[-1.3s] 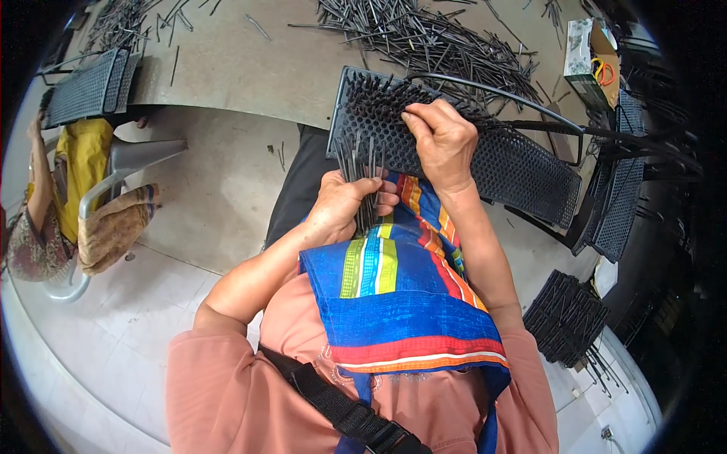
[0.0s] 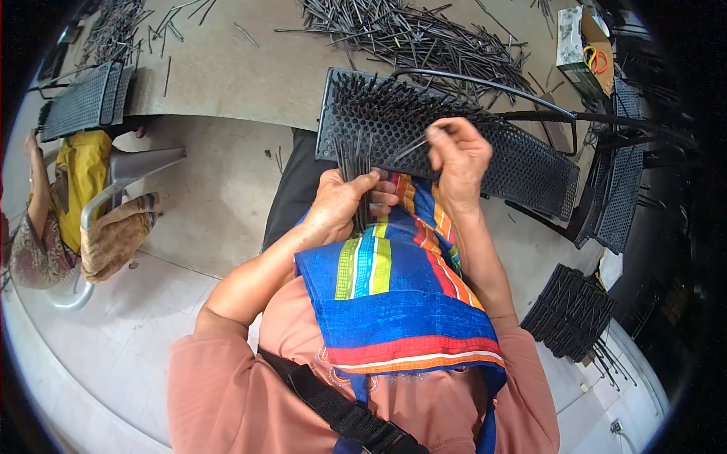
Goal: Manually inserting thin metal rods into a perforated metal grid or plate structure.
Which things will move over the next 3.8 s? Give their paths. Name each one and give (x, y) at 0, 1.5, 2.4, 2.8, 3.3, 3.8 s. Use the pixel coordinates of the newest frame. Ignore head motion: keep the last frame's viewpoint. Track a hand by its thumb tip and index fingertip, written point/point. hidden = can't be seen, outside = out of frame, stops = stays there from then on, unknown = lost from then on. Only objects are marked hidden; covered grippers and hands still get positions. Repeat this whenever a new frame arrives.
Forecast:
bundle of thin dark metal rods: (358, 179) (348, 178) (328, 188) (324, 182) (319, 178) (318, 178)
few thin dark metal rods: (409, 149) (411, 120) hidden hidden hidden hidden
left hand: (377, 175)/(385, 178) (365, 177)/(367, 173) (339, 184)/(348, 180) (337, 178)/(345, 175) (337, 172)/(343, 169) (333, 167)/(339, 165)
right hand: (427, 132)/(427, 129) (413, 121)/(415, 118) (364, 103)/(367, 99) (363, 102)/(365, 98) (357, 106)/(359, 101) (349, 112)/(348, 105)

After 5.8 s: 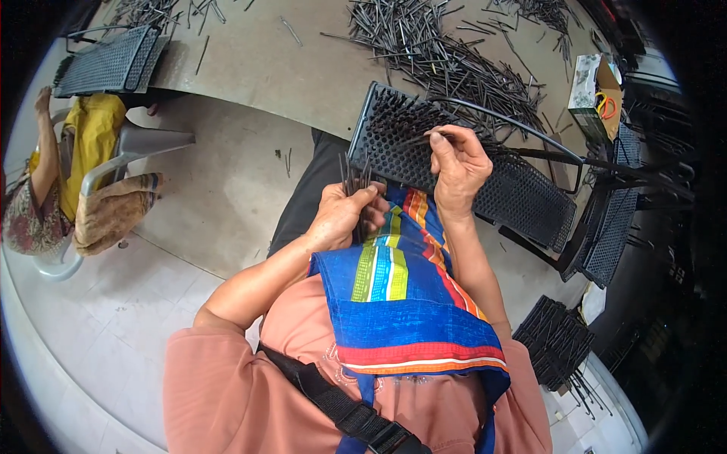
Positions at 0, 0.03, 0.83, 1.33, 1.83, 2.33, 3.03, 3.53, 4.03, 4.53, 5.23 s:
bundle of thin dark metal rods: (357, 191) (357, 191) (356, 191) (360, 188) (369, 195) (370, 191) (381, 186) (380, 187) (376, 187) (389, 184) (401, 190)
few thin dark metal rods: (420, 137) (418, 136) (403, 139) hidden hidden hidden hidden hidden hidden hidden hidden
few thin dark metal rods: hidden hidden hidden hidden hidden hidden hidden hidden (433, 172) (414, 197) (419, 199)
left hand: (373, 185)/(381, 186) (374, 188)/(382, 190) (372, 187)/(378, 188) (377, 184)/(382, 180) (384, 187)/(388, 191) (380, 183)/(390, 188) (391, 190)/(396, 191) (389, 192)/(394, 189) (388, 189)/(395, 193) (400, 194)/(406, 194) (409, 198)/(416, 200)
right hand: (429, 138)/(431, 134) (430, 135)/(432, 131) (407, 139)/(410, 134) (388, 174)/(393, 169) (439, 138)/(440, 133) (421, 143)/(423, 140) (453, 143)/(457, 141) (426, 163)/(430, 152) (433, 166)/(433, 168) (424, 171)/(423, 175) (420, 181)/(419, 184)

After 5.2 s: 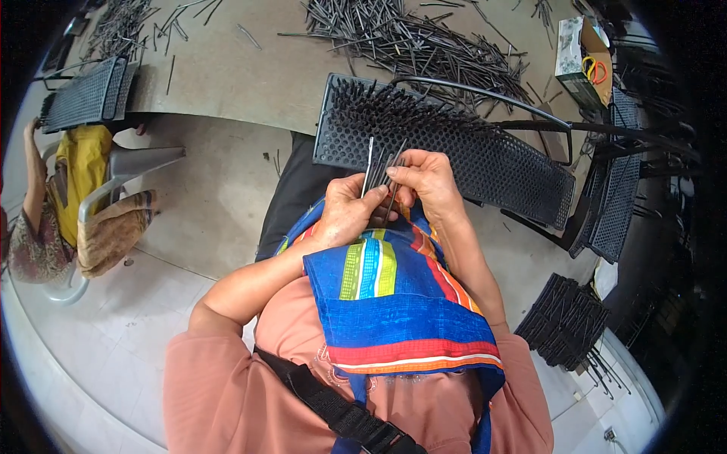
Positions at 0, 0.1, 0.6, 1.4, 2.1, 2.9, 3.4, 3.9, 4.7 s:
bundle of thin dark metal rods: (375, 179) (373, 178) (366, 177) (359, 180) (356, 181) (393, 185) (381, 187) (388, 185) (392, 181)
few thin dark metal rods: (394, 187) (392, 186) (415, 135) (405, 132) hidden hidden hidden hidden hidden
left hand: (383, 187)/(391, 188) (380, 186)/(387, 187) (374, 184)/(383, 189) (367, 189)/(377, 189) (364, 185)/(374, 186) (401, 191)/(410, 196) (389, 187)/(397, 193) (397, 192)/(404, 192) (398, 189)/(406, 190)
right hand: (393, 168)/(392, 172) (393, 168)/(393, 170) (431, 130)/(431, 125) (410, 135)/(411, 128) (406, 137)/(402, 125) (405, 170)/(403, 168) (447, 130)/(450, 125) (448, 137)/(450, 131) (446, 140)/(447, 134)

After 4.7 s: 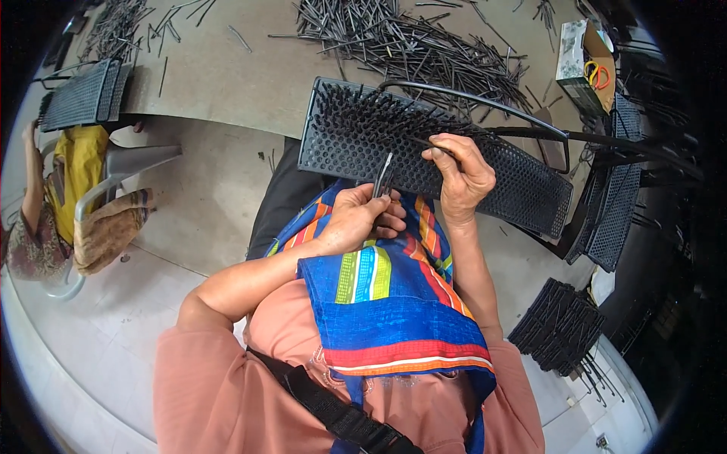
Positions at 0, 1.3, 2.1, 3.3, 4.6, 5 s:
right hand: (435, 147)/(436, 141) (399, 174)/(399, 170) (450, 143)/(455, 140) (435, 147)/(439, 140) (439, 142)/(440, 135) (423, 142)/(426, 134)

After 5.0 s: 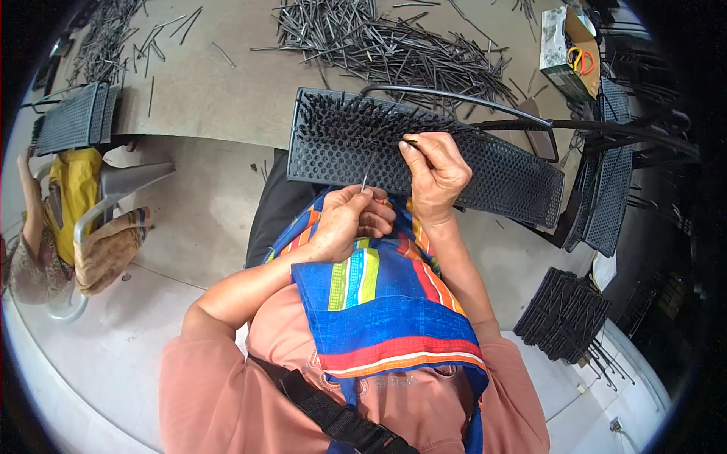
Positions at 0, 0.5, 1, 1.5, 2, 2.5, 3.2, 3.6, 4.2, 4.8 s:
bundle of thin dark metal rods: (363, 185) (366, 182) (367, 182) (368, 183) (385, 184) hidden hidden hidden hidden hidden
bundle of thin dark metal rods: hidden hidden hidden hidden hidden hidden hidden hidden (363, 24) (392, 20)
few thin dark metal rods: (407, 142) (404, 146) (394, 151) hidden hidden hidden hidden hidden hidden hidden
left hand: (366, 190)/(382, 196) (368, 191)/(383, 196) (369, 193)/(385, 196) (370, 192)/(385, 196) (385, 196)/(401, 200) (384, 187)/(391, 173) (355, 57)/(377, 24) (352, 66)/(384, 23) (353, 60)/(375, 37) (371, 37)/(375, 10)
right hand: (407, 144)/(410, 136) (405, 145)/(408, 139) (399, 149)/(400, 144) (394, 141)/(394, 133) (400, 166)/(403, 154) (434, 141)/(440, 139) (405, 177)/(409, 168) (404, 178)/(406, 169) (401, 174)/(404, 166) (402, 165)/(403, 157)

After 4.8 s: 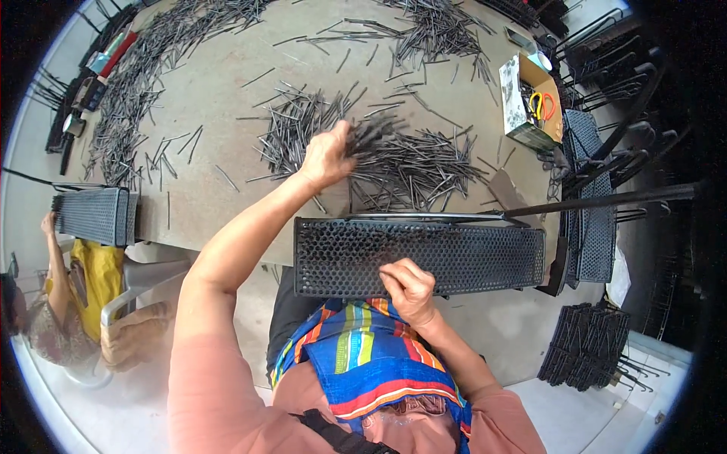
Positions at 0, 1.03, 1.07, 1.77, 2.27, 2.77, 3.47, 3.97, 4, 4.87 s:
bundle of thin dark metal rods: (363, 136) (300, 109) (303, 108) (317, 138) (324, 140) (316, 157) (311, 165) (297, 173) (299, 170) (246, 163)
left hand: (349, 156)/(348, 129) (304, 99)/(297, 103) (304, 102)/(299, 104) (327, 121)/(323, 119) (334, 149)/(336, 131) (312, 131)/(315, 133) (322, 156)/(329, 159) (304, 147)/(309, 149) (297, 144)/(302, 146) (264, 159)/(258, 156)
right hand: (387, 274)/(386, 269) (329, 129)/(323, 127) (337, 126)/(324, 128) (354, 126)/(334, 132) (344, 127)/(330, 136) (346, 120)/(333, 141) (319, 101)/(305, 112) (337, 124)/(358, 105) (327, 134)/(351, 109) (317, 181)/(323, 166)

